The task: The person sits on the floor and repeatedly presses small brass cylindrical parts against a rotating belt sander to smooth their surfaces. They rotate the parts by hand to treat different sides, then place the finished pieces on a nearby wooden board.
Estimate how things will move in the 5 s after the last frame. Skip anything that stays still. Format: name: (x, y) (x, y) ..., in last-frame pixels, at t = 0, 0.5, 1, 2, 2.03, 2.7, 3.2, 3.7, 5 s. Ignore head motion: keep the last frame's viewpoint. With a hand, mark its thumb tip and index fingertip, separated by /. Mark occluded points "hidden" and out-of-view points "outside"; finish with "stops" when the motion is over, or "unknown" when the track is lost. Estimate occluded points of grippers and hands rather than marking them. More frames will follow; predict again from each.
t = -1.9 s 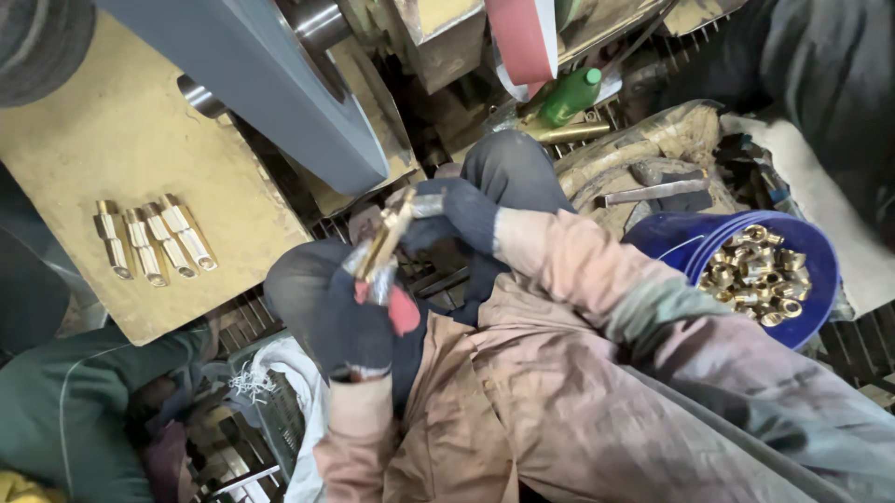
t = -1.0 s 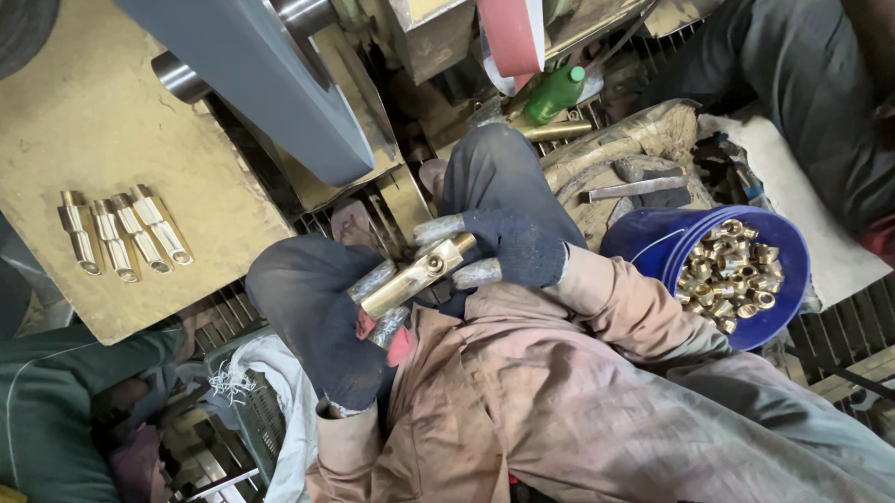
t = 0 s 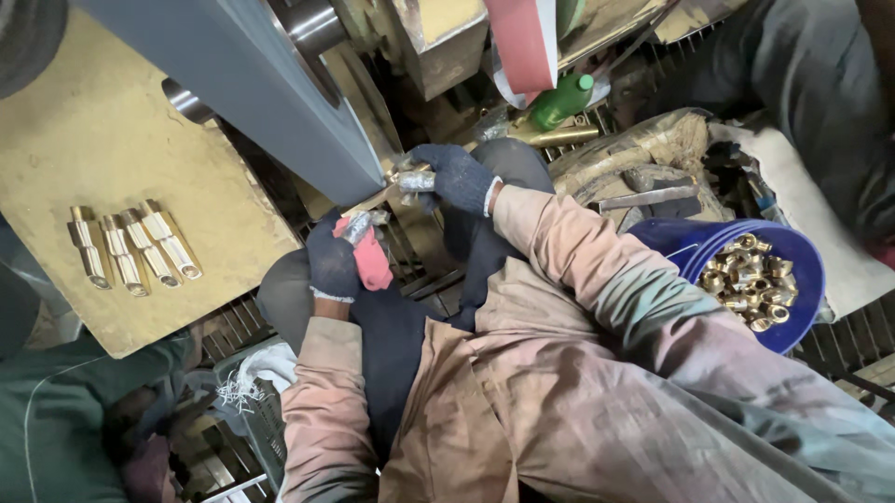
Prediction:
brass tap body: (378, 197) (376, 193) (430, 272) (407, 190) (407, 188) (391, 191) (389, 193) (399, 189) (403, 186)
left hand: (358, 222)/(359, 216) (346, 206)/(356, 210) (395, 305)/(387, 275) (379, 204)/(390, 205) (378, 203)/(390, 204) (370, 197)/(378, 188) (364, 199)/(374, 192) (374, 197)/(383, 189) (378, 192)/(392, 183)
right hand: (407, 184)/(404, 174) (399, 175)/(401, 172) (462, 276)/(435, 240) (435, 205)/(435, 176) (433, 204)/(433, 174) (405, 196)/(406, 169) (404, 193)/(407, 163) (422, 186)/(424, 163) (424, 182)/(432, 164)

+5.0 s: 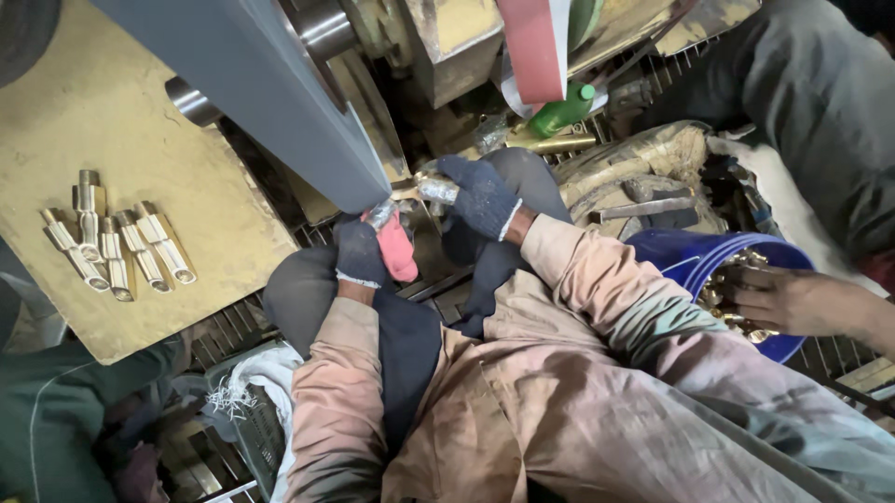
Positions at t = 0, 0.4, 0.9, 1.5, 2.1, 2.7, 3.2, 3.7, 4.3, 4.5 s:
brass tap body: (404, 191) (396, 191) (457, 270) (460, 301) (422, 206) (396, 194) (399, 209) (381, 200) (402, 236) (396, 233)
left hand: (377, 197)/(391, 188) (373, 198)/(381, 191) (411, 284)/(418, 261) (421, 311)/(425, 283) (379, 204)/(392, 211) (365, 198)/(380, 196) (351, 224)/(372, 224) (347, 212)/(364, 212) (377, 235)/(382, 225) (379, 234)/(379, 219)
right hand: (427, 188)/(435, 171) (413, 188)/(420, 180) (488, 298)/(474, 250) (498, 329)/(475, 272) (446, 219)/(440, 186) (419, 191)/(425, 172) (426, 207)/(409, 180) (402, 182)/(400, 178) (421, 272)/(417, 242) (405, 266)/(399, 231)

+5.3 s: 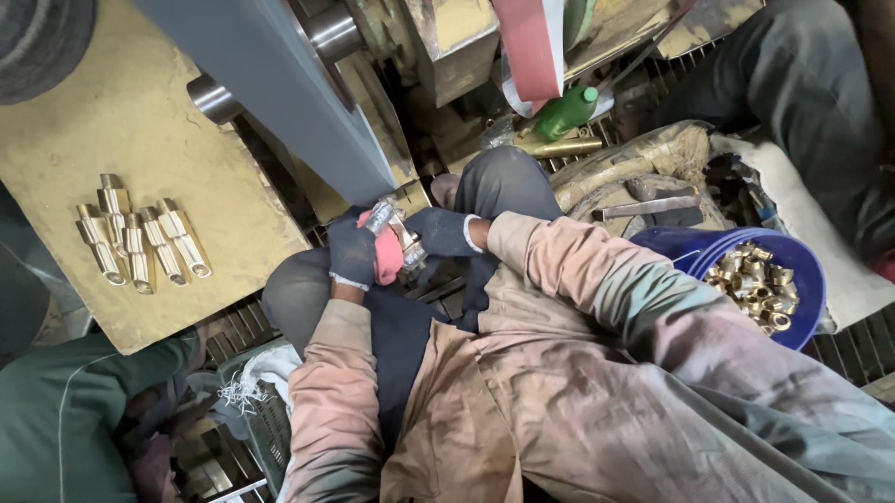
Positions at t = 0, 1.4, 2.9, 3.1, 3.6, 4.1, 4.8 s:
brass tap body: (400, 235) (345, 344) (368, 404) (368, 404) hidden hidden hidden
brass tap body: (183, 238) (183, 238) (183, 238) (183, 238) (183, 238) (177, 220) (207, 233)
left hand: (379, 221)/(383, 207) (357, 364)/(324, 341) (295, 419)/(273, 422) (313, 371)/(281, 362) (283, 344)/(257, 326) (209, 234)/(183, 233) (212, 247)/(203, 240)
right hand: (418, 246)/(402, 237) (420, 302)/(404, 279) (435, 263)/(423, 249) (434, 263)/(424, 251) (429, 267)/(423, 256) (428, 269)/(434, 257) (424, 268)/(417, 257)

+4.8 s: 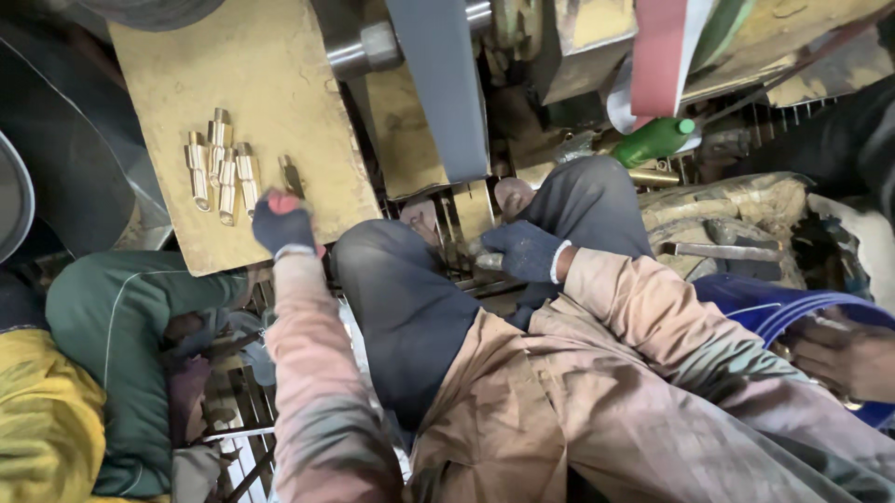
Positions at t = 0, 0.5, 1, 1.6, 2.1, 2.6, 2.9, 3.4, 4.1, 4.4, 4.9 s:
brass tap body: (291, 182) (337, 269) (483, 264) (506, 275) (501, 188) (486, 180) (489, 179) (486, 182) (494, 212) (487, 237) (454, 190)
left hand: (288, 197)/(282, 189) (339, 304)/(336, 286) (443, 309)/(448, 275) (436, 293)/(440, 271) (452, 215)/(454, 202) (448, 201)/(448, 195) (447, 196)/(451, 191) (452, 197)/(458, 191) (459, 230)/(467, 227) (442, 234)/(451, 231) (413, 197)/(425, 193)
right hand: (481, 261)/(476, 248) (474, 261)/(464, 245) (493, 294)/(484, 272) (536, 287)/(513, 252) (524, 185)/(513, 162) (510, 166)/(504, 156) (516, 166)/(507, 159) (506, 180)/(512, 164) (510, 230)/(522, 206) (516, 257)/(509, 217) (488, 189)/(485, 176)

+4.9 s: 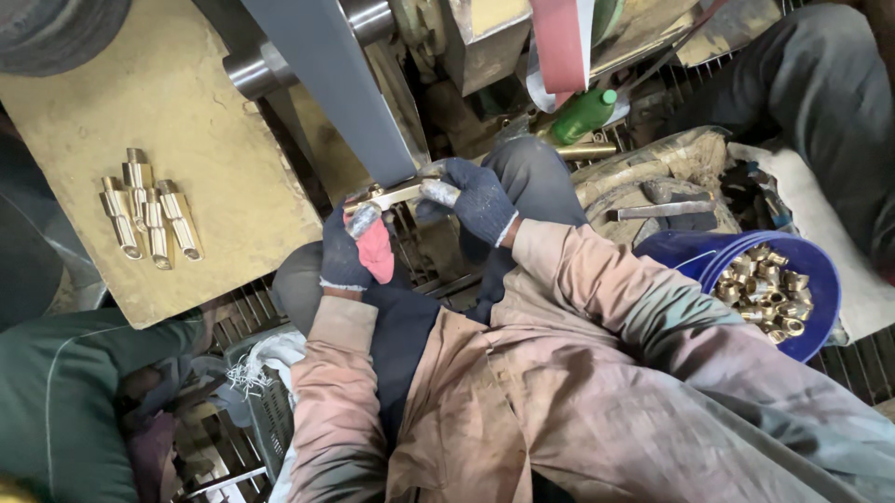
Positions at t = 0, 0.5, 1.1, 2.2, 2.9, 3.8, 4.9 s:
brass tap body: (394, 194) (392, 196) (388, 200) (458, 294) (417, 203) (410, 187) (389, 238)
left hand: (359, 207)/(371, 201) (368, 206)/(371, 196) (390, 207)/(385, 203) (428, 301)/(426, 267) (365, 229)/(375, 218) (373, 200)/(391, 197) (341, 251)/(344, 243)
right hand: (428, 188)/(423, 175) (428, 171)/(417, 169) (406, 173)/(393, 179) (477, 280)/(453, 276) (449, 205)/(429, 185) (423, 192)/(433, 168) (437, 240)/(413, 209)

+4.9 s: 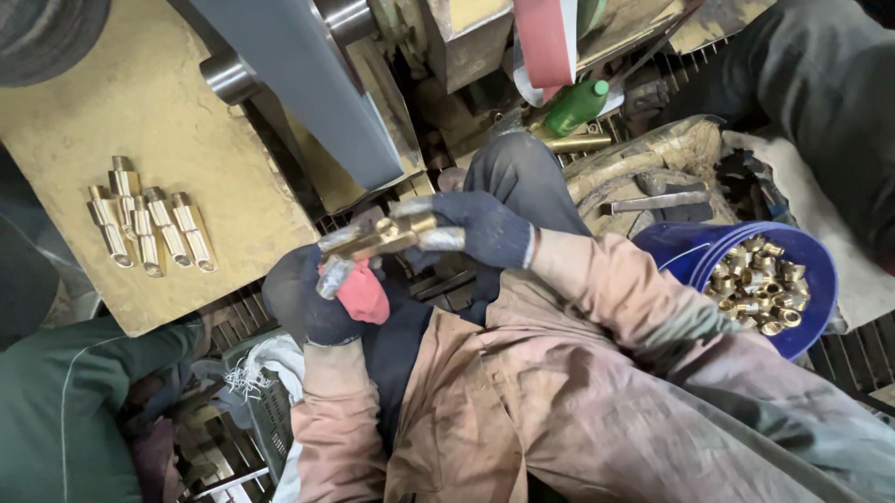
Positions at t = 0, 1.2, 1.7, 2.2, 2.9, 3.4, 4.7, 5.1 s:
brass tap body: (380, 239) (375, 206) (394, 247) (440, 275) (439, 274) (419, 230) (409, 201) (444, 253)
left hand: (334, 253)/(337, 244) (363, 211)/(358, 217) (389, 284)/(383, 273) (405, 311)/(404, 283) (407, 310)/(400, 277) (388, 262)/(388, 242) (372, 227)/(385, 220) (401, 276)/(409, 251)
right hand: (426, 240)/(401, 209) (389, 185)/(368, 191) (430, 218)/(406, 214) (468, 283)/(439, 250) (467, 277)/(442, 247) (450, 238)/(428, 205) (433, 208)/(420, 175) (467, 270)/(447, 229)

